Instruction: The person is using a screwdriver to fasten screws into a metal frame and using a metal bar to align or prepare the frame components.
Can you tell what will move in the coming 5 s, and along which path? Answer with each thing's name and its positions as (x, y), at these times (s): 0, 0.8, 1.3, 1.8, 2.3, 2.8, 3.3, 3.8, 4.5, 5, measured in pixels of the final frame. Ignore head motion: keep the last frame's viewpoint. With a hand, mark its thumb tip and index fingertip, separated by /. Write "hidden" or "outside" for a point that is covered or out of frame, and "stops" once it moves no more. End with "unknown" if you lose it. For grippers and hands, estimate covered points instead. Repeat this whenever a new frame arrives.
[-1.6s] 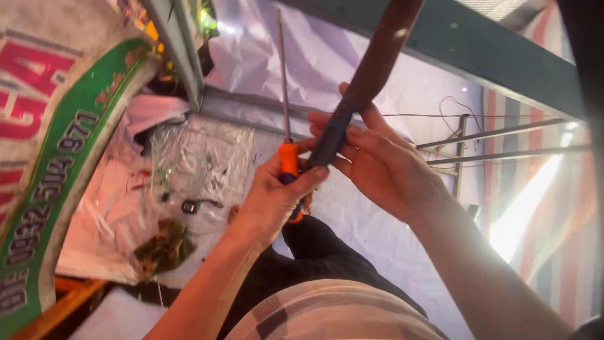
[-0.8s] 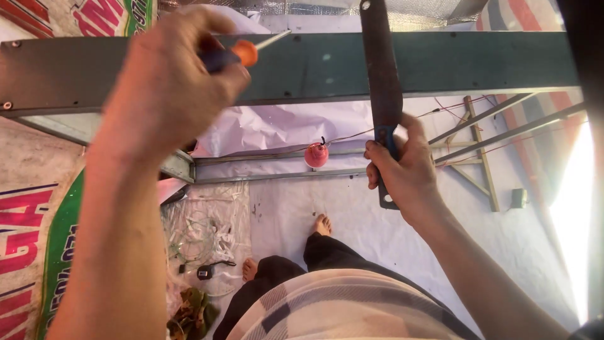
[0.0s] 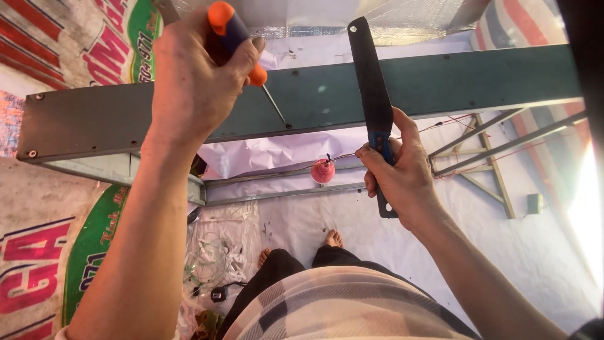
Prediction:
orange and blue screwdriver: (249, 62) (257, 56) (264, 65) (272, 74) (267, 45) (264, 52) (272, 55) (270, 53) (227, 56) (170, 72)
flat dark knife with blue handle: (377, 113) (374, 119) (360, 121) (359, 119) outside (291, 29) (304, 4) outside (329, 58) (328, 126)
left hand: (255, 46)/(246, 41) (269, 43)/(258, 37) (283, 68)/(270, 57) (287, 90)/(279, 65) (288, 49)/(278, 32) (281, 57)/(275, 39) (290, 67)/(285, 44) (289, 62)/(280, 52) (240, 49)/(224, 21) (178, 53)/(157, 21)
right hand: (363, 156)/(387, 109) (359, 157)/(386, 115) (348, 157)/(373, 114) (348, 155)/(369, 115) outside (294, 85)/(297, 64) (298, 62)/(310, 54) (304, 44)/(324, 49) (307, 111)/(304, 94) (320, 166)/(315, 159)

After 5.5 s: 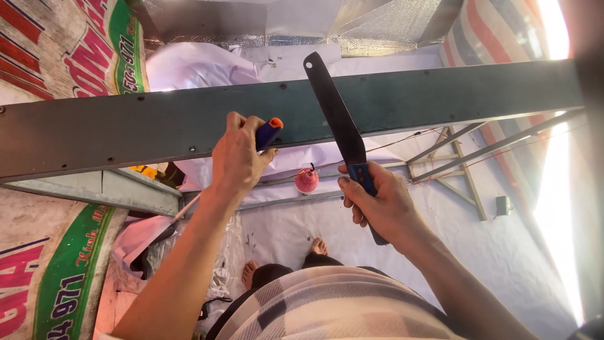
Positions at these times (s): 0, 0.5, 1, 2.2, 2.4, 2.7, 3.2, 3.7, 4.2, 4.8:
orange and blue screwdriver: (265, 136) (264, 132) (274, 132) (126, 86) (144, 88) (148, 90) (250, 79) (397, 92) (476, 67) (456, 65)
flat dark knife with blue handle: (351, 146) (345, 153) (336, 159) (331, 159) (330, 158) (330, 156) (368, 175) (475, 164) (481, 168) (477, 159)
left hand: (271, 154)/(263, 130) (276, 157)/(257, 113) (282, 156)/(265, 114) (119, 37)/(116, 45) (141, 47)/(135, 48) (146, 52)/(143, 55) (266, 48)/(261, 49) (417, 43)/(406, 56) (511, 15)/(479, 43) (488, 25)/(468, 45)
right hand: (344, 181)/(341, 178) (341, 184)/(339, 182) (340, 192)/(345, 163) (343, 192)/(339, 155) (341, 191)/(339, 155) (340, 190)/(339, 154) (372, 212)/(378, 174) (467, 203)/(484, 169) (478, 204)/(489, 171) (473, 195)/(486, 162)

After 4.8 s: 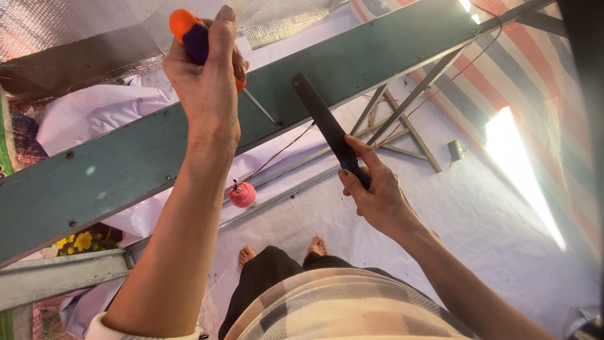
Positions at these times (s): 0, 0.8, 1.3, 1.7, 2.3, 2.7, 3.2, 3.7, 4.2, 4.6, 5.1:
orange and blue screwdriver: (225, 68) (225, 72) (229, 69) (233, 73) (232, 72) (230, 74) (233, 74) (240, 82) (238, 82) (239, 83) (256, 81)
left hand: (225, 17)/(226, 42) (228, 24)/(227, 43) (235, 20)/(229, 40) (242, 24)/(235, 46) (237, 21)/(234, 47) (235, 24)/(233, 48) (241, 27)/(237, 51) (261, 44)/(254, 71) (255, 39)/(251, 65) (260, 42)/(253, 70) (286, 67)/(279, 76)

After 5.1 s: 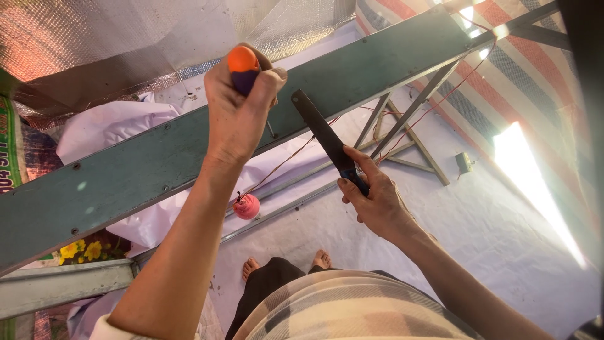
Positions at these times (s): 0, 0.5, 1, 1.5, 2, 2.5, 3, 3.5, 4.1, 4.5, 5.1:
orange and blue screwdriver: (251, 90) (257, 72) (241, 84) (270, 61) (274, 66) (273, 66) (278, 63) (282, 69) (289, 74) (294, 74) (263, 78)
flat dark knife with blue handle: (334, 149) (346, 146) (348, 144) outside (282, 31) (293, 17) outside outside outside outside (370, 85)
left hand: (279, 75)/(273, 84) (277, 37)/(271, 63) (249, 43)/(256, 68) (299, 38)/(280, 65) (299, 59)/(292, 68) (296, 52)/(288, 61) (305, 51)/(293, 63) (306, 59)/(296, 67) (314, 65)/(298, 77) (319, 68)/(305, 73) (277, 68)/(270, 71)
right hand: (342, 183)/(345, 147) (352, 181)/(357, 145) (355, 178)/(359, 142) (370, 7)/outside (318, 100)/(301, 20) (328, 84)/(308, 11) (363, 6)/outside outside (335, 41)/outside (320, 64)/outside (362, 149)/(381, 87)

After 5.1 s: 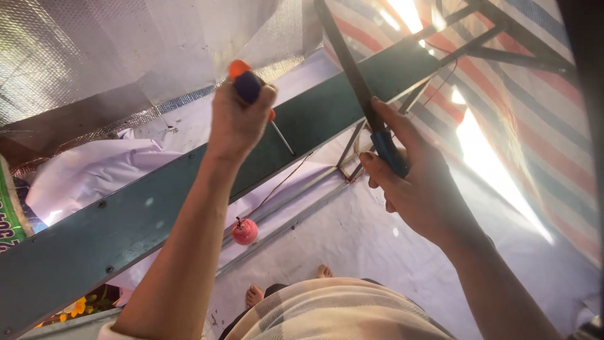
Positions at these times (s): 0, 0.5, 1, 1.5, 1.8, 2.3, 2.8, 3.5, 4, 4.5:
orange and blue screwdriver: (261, 102) (202, 112) (126, 150) (115, 164) (183, 133) (193, 109) (210, 84) (229, 56) (301, 88) (264, 78)
flat dark knife with blue handle: (366, 102) (334, 152) (288, 180) (280, 176) (319, 133) (244, 85) (256, 65) (270, 41) (374, 87) (365, 129)
left hand: (273, 91)/(267, 95) (204, 79)/(201, 80) (127, 104)/(130, 129) (108, 115)/(109, 142) (196, 75)/(174, 68) (247, 81)/(250, 94) (222, 35)/(221, 45) (252, 8)/(246, 10) (325, 46)/(322, 64) (265, 30)/(265, 51)
right hand: (366, 161)/(376, 102) (335, 210)/(344, 161) (293, 236)/(301, 187) (294, 237)/(297, 185) (326, 188)/(354, 120) (319, 124)/(346, 72) (180, 219)/(96, 253) (340, 92)/(373, 26) (372, 132)/(383, 84) (377, 164)/(377, 127)

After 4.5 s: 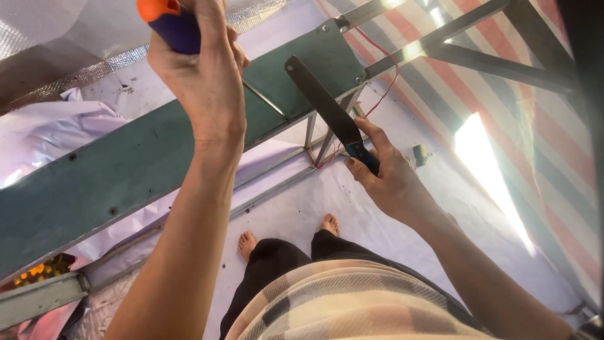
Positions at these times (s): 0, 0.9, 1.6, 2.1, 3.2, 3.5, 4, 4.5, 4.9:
orange and blue screwdriver: (212, 55) (219, 73) (226, 73) (229, 75) (287, 67) (284, 64) (283, 71) (274, 65) (269, 71)
flat dark knife with blue handle: (340, 121) (340, 118) (341, 118) (341, 118) (300, 7) outside outside outside (265, 29)
left hand: outside/(214, 20) (228, 15)/(233, 36) (238, 18)/(240, 40) (238, 20)/(241, 42) (310, 73)/(306, 57) (308, 58)/(300, 56) (307, 60)/(300, 66) (299, 62)/(293, 58) (291, 67)/(294, 79)
right hand: (350, 161)/(354, 119) (352, 156)/(354, 119) (355, 158)/(355, 121) (354, 157)/(355, 121) (331, 94)/(322, 21) (353, 55)/outside (367, 50)/outside (342, 67)/outside (322, 115)/(295, 43)

